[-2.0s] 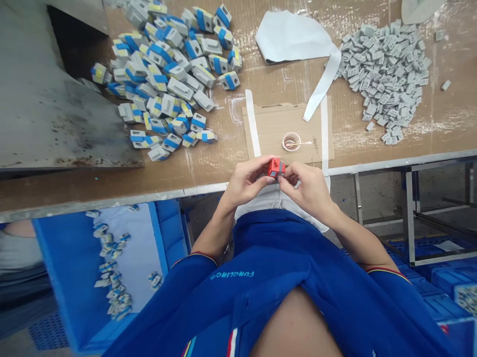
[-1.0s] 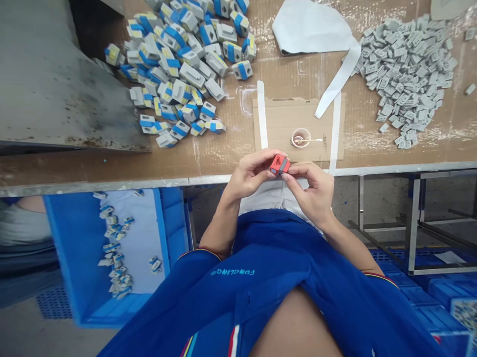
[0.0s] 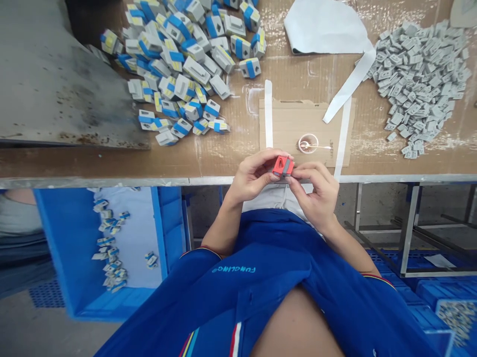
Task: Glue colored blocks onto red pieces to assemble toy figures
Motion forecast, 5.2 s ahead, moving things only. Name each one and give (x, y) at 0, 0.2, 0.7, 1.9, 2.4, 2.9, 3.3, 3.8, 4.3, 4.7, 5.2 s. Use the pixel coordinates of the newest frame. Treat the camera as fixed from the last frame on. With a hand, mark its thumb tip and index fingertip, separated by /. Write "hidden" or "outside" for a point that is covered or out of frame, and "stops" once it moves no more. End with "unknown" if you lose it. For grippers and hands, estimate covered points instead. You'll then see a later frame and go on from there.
cotton swab glue applicator: (318, 147) (318, 147) (318, 147) (318, 147) (318, 147) (318, 147) (318, 147) (318, 147) (315, 144) (323, 140) (328, 146)
left hand: (282, 180)/(288, 155) (283, 179)/(289, 154) (286, 181)/(292, 155) (282, 173)/(287, 152) (273, 173)/(288, 157) (280, 184)/(282, 154) (283, 187)/(288, 159) (293, 185)/(293, 162) (294, 181)/(295, 153) stops
right hand: (288, 176)/(287, 178) (289, 176)/(285, 179) (291, 177)/(291, 185) (286, 174)/(285, 177) (273, 185)/(278, 168) (284, 182)/(281, 179) (286, 179)/(285, 180) (300, 177)/(301, 173) (319, 143)/(314, 144) (329, 138)/(324, 140) (337, 141)/(331, 143)

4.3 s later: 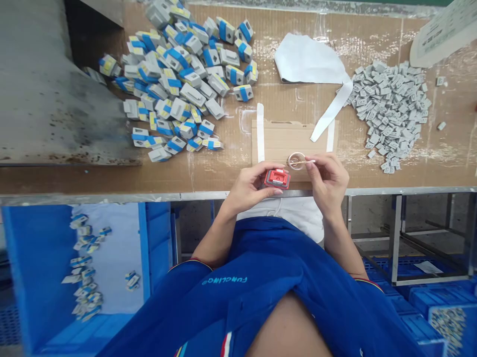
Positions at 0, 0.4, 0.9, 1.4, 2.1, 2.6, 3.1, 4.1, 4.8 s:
red toy body piece: (277, 178) (277, 177) (279, 180) (279, 180) (278, 179) (277, 180) (277, 180) (276, 179) (214, 194)
cotton swab glue applicator: (303, 162) (310, 159) (314, 166) (296, 174) (298, 176) (300, 180) (294, 181) (305, 161) (305, 166)
left hand: (285, 196)/(285, 169) (285, 194)/(284, 168) (286, 195)/(286, 171) (286, 195)/(286, 171) (286, 193)/(286, 170) (284, 192)/(286, 169) (284, 193)/(286, 169) (282, 194)/(283, 170) (224, 206)/(221, 183)
right hand: (307, 162)/(303, 161) (316, 158)/(311, 158) (322, 162)/(317, 162) (299, 174)/(297, 171) (300, 176)/(295, 178) (301, 182)/(298, 183) (293, 181)/(288, 183) (313, 164)/(305, 161) (219, 155)/(207, 144)

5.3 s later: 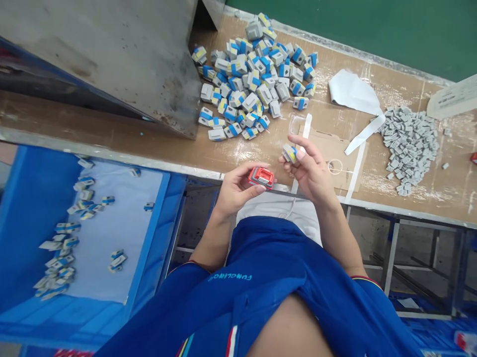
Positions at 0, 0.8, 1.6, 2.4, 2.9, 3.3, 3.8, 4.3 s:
red toy body piece: (262, 178) (292, 183) (294, 181) (298, 172) (301, 171) (307, 178) (325, 180) (329, 184)
grey block with blue and yellow stripes: (291, 154) (318, 178) (308, 182) (308, 181) (310, 181) (309, 193) (322, 195) (325, 200)
left hand: (270, 191)/(270, 168) (299, 198)/(294, 171) (303, 195)/(299, 176) (303, 180)/(303, 157) (306, 181)/(309, 156) (321, 188)/(313, 175) (321, 210)/(324, 171) (324, 210)/(331, 174)
right hand: (293, 152)/(282, 141) (319, 185)/(318, 179) (308, 186)/(308, 182) (304, 188)/(311, 185) (305, 186)/(311, 185) (306, 205)/(306, 162) (320, 206)/(324, 171) (327, 211)/(332, 176)

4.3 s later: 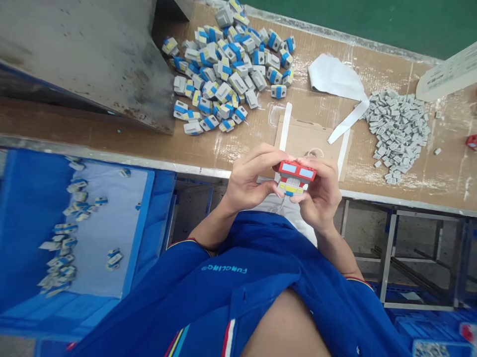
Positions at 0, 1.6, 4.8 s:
red toy body piece: (296, 172) (287, 163) (281, 158)
grey block with blue and yellow stripes: (291, 188) (283, 180) (269, 167)
left hand: (290, 199)/(298, 161) (274, 192)/(274, 154) unknown
right hand: (294, 200)/(299, 164) (289, 190)/(291, 154) (264, 174)/(279, 140)

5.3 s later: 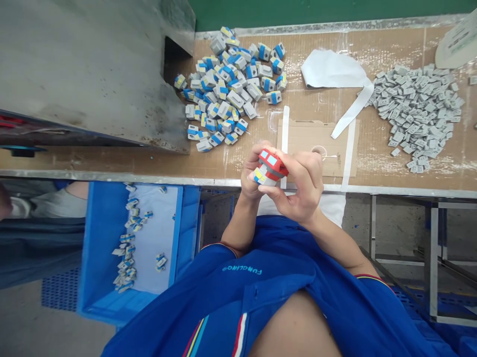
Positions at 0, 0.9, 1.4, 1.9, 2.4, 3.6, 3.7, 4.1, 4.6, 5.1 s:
red toy body piece: (273, 164) (267, 172) (270, 163) (274, 160) (277, 159) (267, 163) (267, 165) (264, 168) (280, 161) (285, 184)
grey block with blue and yellow stripes: (263, 178) (261, 188) (267, 181) (273, 178) (277, 176) (267, 181) (266, 183) (263, 185) (266, 166) (280, 173)
right hand: (261, 188)/(272, 152) (268, 204)/(270, 161) (274, 191)/(274, 153) (278, 187)/(274, 152) (282, 184)/(276, 149) (276, 192)/(273, 153) (274, 194)/(272, 154) (271, 197)/(267, 159) (275, 181)/(275, 147) (292, 183)/(276, 173)

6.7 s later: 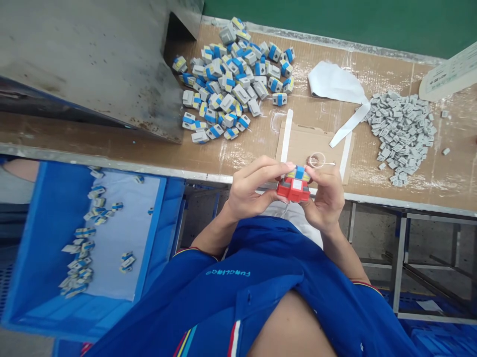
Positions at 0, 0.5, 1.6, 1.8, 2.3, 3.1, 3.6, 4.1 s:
red toy body piece: (294, 190) (294, 189) (311, 189) (310, 189) (305, 187) (298, 183) (293, 175) (291, 184)
grey block with blue and yellow stripes: (299, 175) (298, 173) (316, 174) (315, 173) (309, 172) (299, 167) (291, 160) (292, 167)
left hand: (294, 206)/(299, 166) (295, 204)/(300, 164) (309, 204)/(318, 169) (308, 204)/(317, 168) (303, 202)/(310, 166) (292, 196)/(295, 161) (288, 175)/(295, 157) (274, 172)/(294, 173)
right hand: (293, 196)/(304, 169) (294, 194)/(305, 168) (311, 196)/(319, 169) (310, 197)/(316, 169) (305, 191)/(312, 166) (297, 188)/(306, 161) (288, 180)/(293, 149) (282, 191)/(293, 150)

